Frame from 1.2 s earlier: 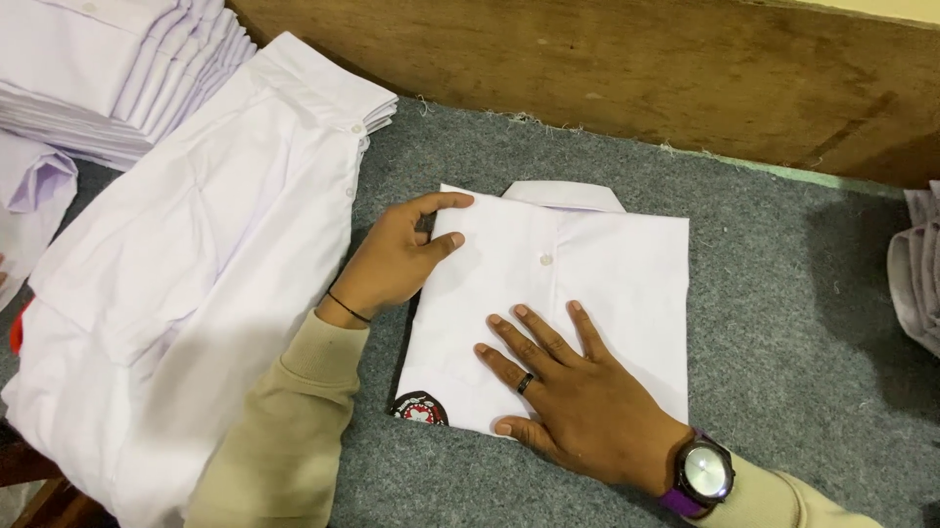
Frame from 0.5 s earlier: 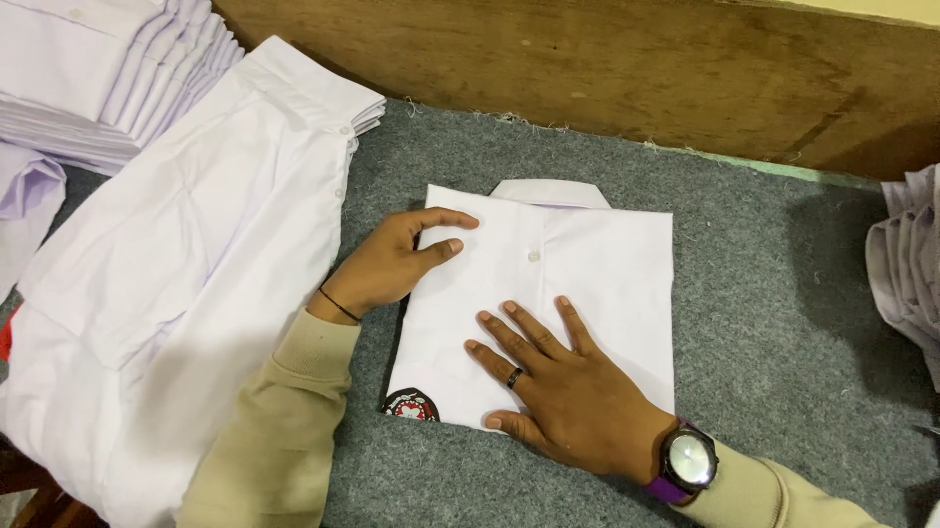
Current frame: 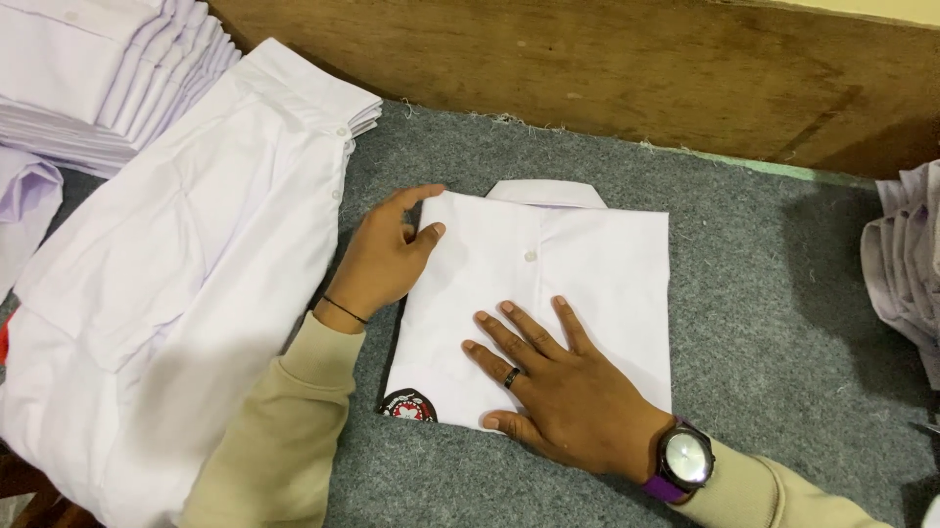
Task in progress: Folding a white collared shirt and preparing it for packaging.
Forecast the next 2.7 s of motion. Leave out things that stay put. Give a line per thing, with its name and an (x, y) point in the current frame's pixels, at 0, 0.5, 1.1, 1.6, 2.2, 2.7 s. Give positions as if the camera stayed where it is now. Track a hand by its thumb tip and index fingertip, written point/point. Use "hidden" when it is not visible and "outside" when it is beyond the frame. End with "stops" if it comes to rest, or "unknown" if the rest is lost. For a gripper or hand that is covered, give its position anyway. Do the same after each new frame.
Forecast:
left hand: (437, 228)/(445, 189) (461, 209)/(465, 187) (447, 167)/(458, 162) (458, 168)/(464, 169) (452, 191)/(438, 212) (451, 195)/(453, 183)
right hand: (484, 423)/(465, 344) (484, 422)/(464, 344) (484, 419)/(467, 342) (484, 420)/(467, 343) (671, 219)/(694, 225) (653, 235)/(686, 258)

